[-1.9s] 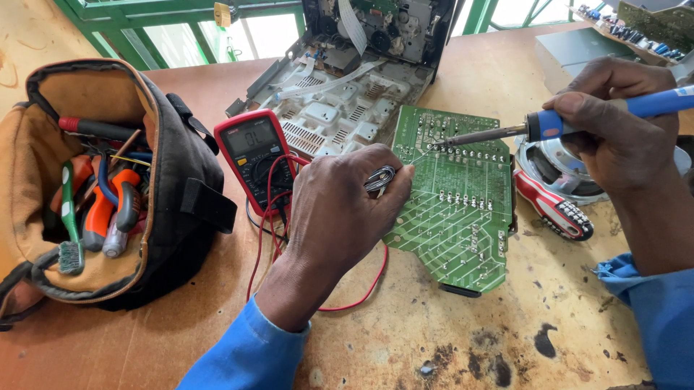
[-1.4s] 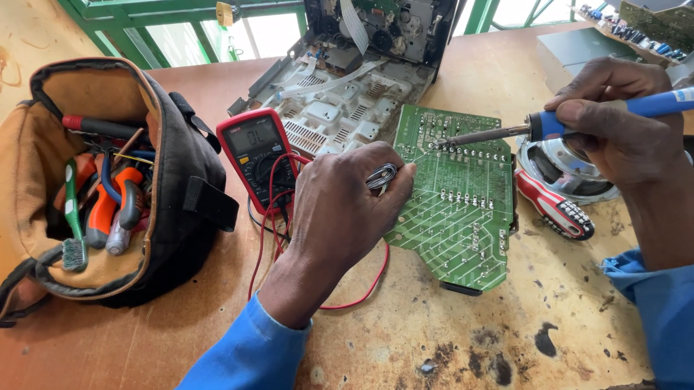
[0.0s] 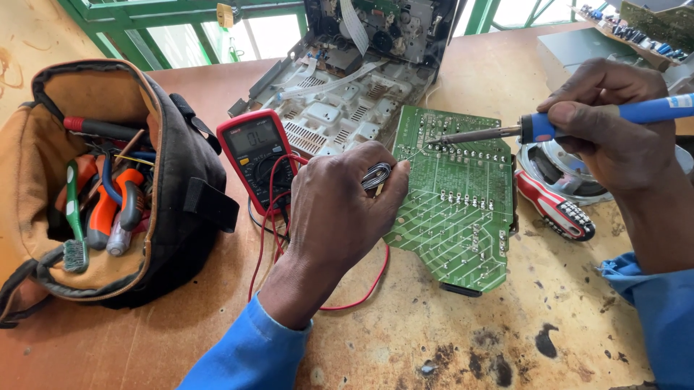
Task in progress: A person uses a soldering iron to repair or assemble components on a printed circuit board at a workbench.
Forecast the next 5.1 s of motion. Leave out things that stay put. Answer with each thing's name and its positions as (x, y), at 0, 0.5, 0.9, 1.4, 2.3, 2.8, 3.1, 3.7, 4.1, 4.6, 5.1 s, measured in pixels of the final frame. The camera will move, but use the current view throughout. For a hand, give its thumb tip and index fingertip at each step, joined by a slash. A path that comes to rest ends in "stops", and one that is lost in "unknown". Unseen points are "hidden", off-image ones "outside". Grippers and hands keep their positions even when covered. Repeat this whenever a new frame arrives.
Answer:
blue soldering iron: (557, 125) (556, 126) (557, 127) (556, 127) (572, 112) (580, 116) (573, 123) (572, 124) (570, 125) (572, 124) (580, 116)
coil of solder wire: (375, 175) (376, 177) (376, 177) (377, 178) (364, 172) (386, 182) (387, 179) (388, 175) (388, 173) (383, 167) (398, 167)
left hand: (405, 164)/(394, 174) (406, 166)/(392, 180) (408, 167)/(393, 180) (409, 168)/(393, 180) (395, 155)/(383, 170) (421, 169)/(406, 182) (422, 166)/(409, 179) (424, 163)/(411, 173) (424, 163)/(410, 173) (423, 154)/(409, 169) (435, 152)/(425, 176)
right hand: (555, 108)/(551, 108) (554, 112)/(549, 111) (556, 113)/(549, 111) (554, 114)/(549, 113) (573, 90)/(570, 93) (579, 93)/(576, 96) (570, 98)/(568, 104) (567, 106)/(566, 111) (568, 108)/(565, 114) (567, 109)/(563, 114) (578, 97)/(571, 103)

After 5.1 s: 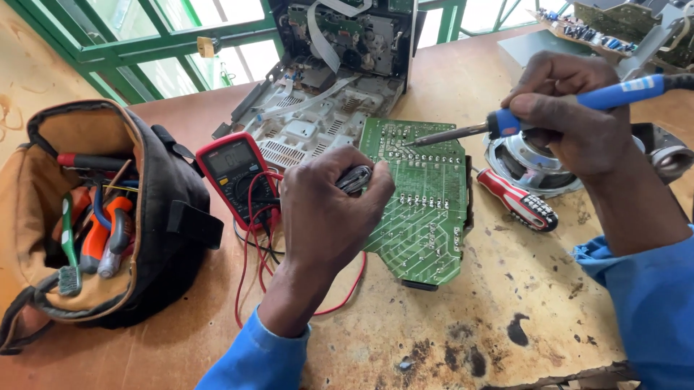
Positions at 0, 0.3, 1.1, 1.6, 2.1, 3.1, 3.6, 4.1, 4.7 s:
coil of solder wire: (354, 179) (360, 184) (365, 185) (364, 185) (364, 185) (372, 183) stops
left hand: (385, 163)/(379, 184) (388, 170)/(384, 185) (394, 171)/(385, 184) (394, 172)/(385, 185) (393, 171)/(384, 184) (401, 170)/(393, 180) (400, 171)/(391, 182) (401, 170)/(391, 180) (406, 168)/(396, 182)

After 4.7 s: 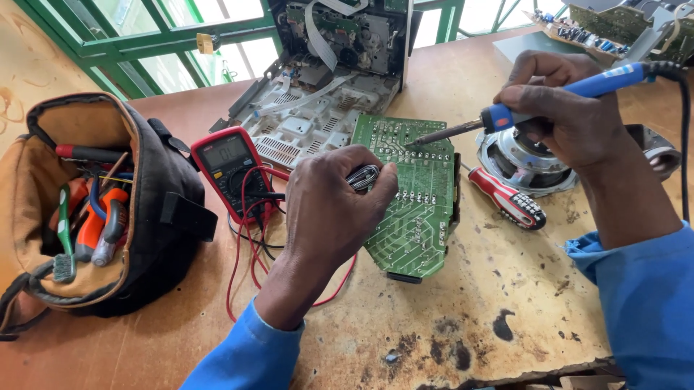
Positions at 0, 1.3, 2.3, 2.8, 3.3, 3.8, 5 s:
blue soldering iron: (515, 112) (522, 116) (532, 108) (531, 113) (531, 117) (531, 117) (540, 111)
coil of solder wire: (362, 177) (364, 180) (357, 182) (357, 182) (362, 181) (372, 179) (379, 180)
left hand: (393, 164)/(384, 178) (395, 167)/(386, 179) (387, 168)/(379, 184) (389, 169)/(380, 183) (394, 167)/(385, 178) (403, 167)/(394, 178) (410, 169)/(401, 178)
right hand: (507, 91)/(512, 104) (515, 102)/(521, 111) (526, 88)/(525, 97) (525, 95)/(530, 103) (523, 106)/(533, 109) (524, 106)/(530, 107) (532, 96)/(538, 100)

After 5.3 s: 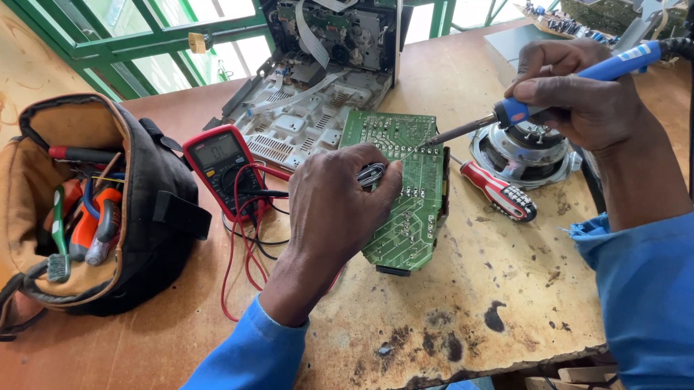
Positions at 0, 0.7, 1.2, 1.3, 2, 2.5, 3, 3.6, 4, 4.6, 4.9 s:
blue soldering iron: (528, 104) (526, 108) (525, 108) (525, 105) (535, 105) (535, 108) (535, 108) (544, 98) (540, 103) stops
coil of solder wire: (370, 174) (371, 174) (369, 174) (367, 173) (379, 174) (379, 174) (379, 174) (383, 175) stops
left hand: (399, 164)/(390, 171) (400, 163)/(392, 170) (400, 162)/(391, 168) (400, 160)/(390, 170) (410, 162)/(400, 167) (408, 162)/(398, 168) (409, 162)/(399, 169) (412, 162)/(402, 169) stops
right hand: (518, 90)/(522, 93) (519, 102)/(528, 98) (518, 99)/(527, 97) (519, 94)/(529, 95) (525, 95)/(534, 96) (529, 103)/(539, 99) (526, 101)/(534, 100) (536, 85)/(536, 87) (532, 92)/(536, 94) (534, 100)/(540, 95) (534, 100)/(542, 96)

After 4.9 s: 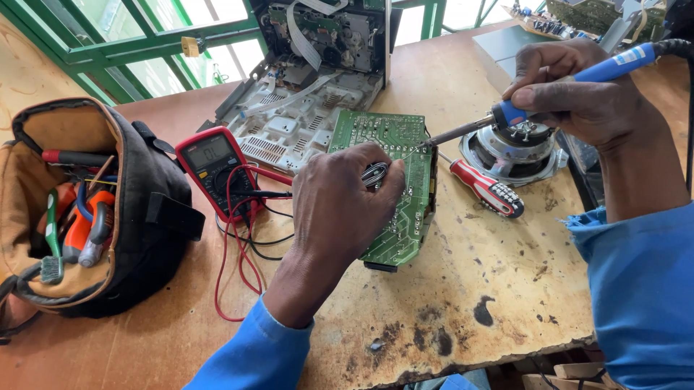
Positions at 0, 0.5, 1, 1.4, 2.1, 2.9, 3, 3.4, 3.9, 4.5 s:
blue soldering iron: (525, 105) (555, 95) (542, 102) (547, 107) hidden outside outside outside (651, 305) (651, 305)
coil of solder wire: (374, 174) (384, 176) (384, 174) (383, 176) (346, 161) (395, 199) (433, 210) (519, 256) (502, 284) hidden
green circuit board: (387, 188) (387, 188) (387, 188) (387, 188) (387, 188) (387, 188) (387, 188) (387, 188) (387, 188) (365, 192)
left hand: (401, 160)/(393, 168) (412, 162)/(400, 168) (411, 161)/(400, 167) (410, 163)/(399, 169) (381, 142)/(375, 158) (436, 169)/(436, 149) (468, 191)/(480, 158) (555, 248)/(538, 244) (562, 278)/(497, 278) (308, 183)/(309, 200)
right hand: (518, 99)/(525, 94) (521, 89)/(527, 93) (527, 97)/(532, 91) (527, 104)/(531, 95) (530, 82)/(529, 84) outside outside outside (595, 172)/(573, 181) (407, 243)/(426, 156)

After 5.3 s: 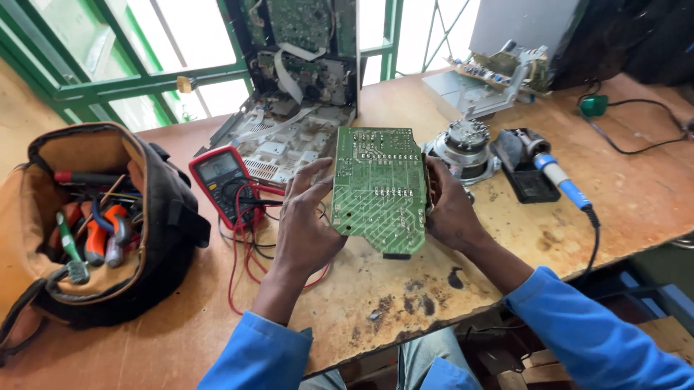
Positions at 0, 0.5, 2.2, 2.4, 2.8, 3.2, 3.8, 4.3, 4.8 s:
green circuit board: (380, 188) (602, 121) (534, 139) hidden hidden hidden hidden hidden hidden
open stereo chassis with ribbon cables: (293, 105) (293, 105) (293, 105) (293, 105) (272, 112) (296, 109) (297, 127) (304, 128) (309, 151)
red multimeter with test leads: (228, 186) (228, 186) (228, 186) (228, 186) (188, 194) (186, 204) (157, 210) (169, 211) (169, 211)
left hand: (358, 213)/(349, 173) (595, 169)/(549, 80) (450, 131)/(424, 87) (298, 164)/(272, 138) (225, 201)/(204, 176) (218, 211)/(209, 183) (223, 223)/(213, 187) (268, 281)/(267, 268) (243, 263)/(242, 249)
right hand: (394, 208)/(408, 160) (573, 168)/(589, 138) unknown

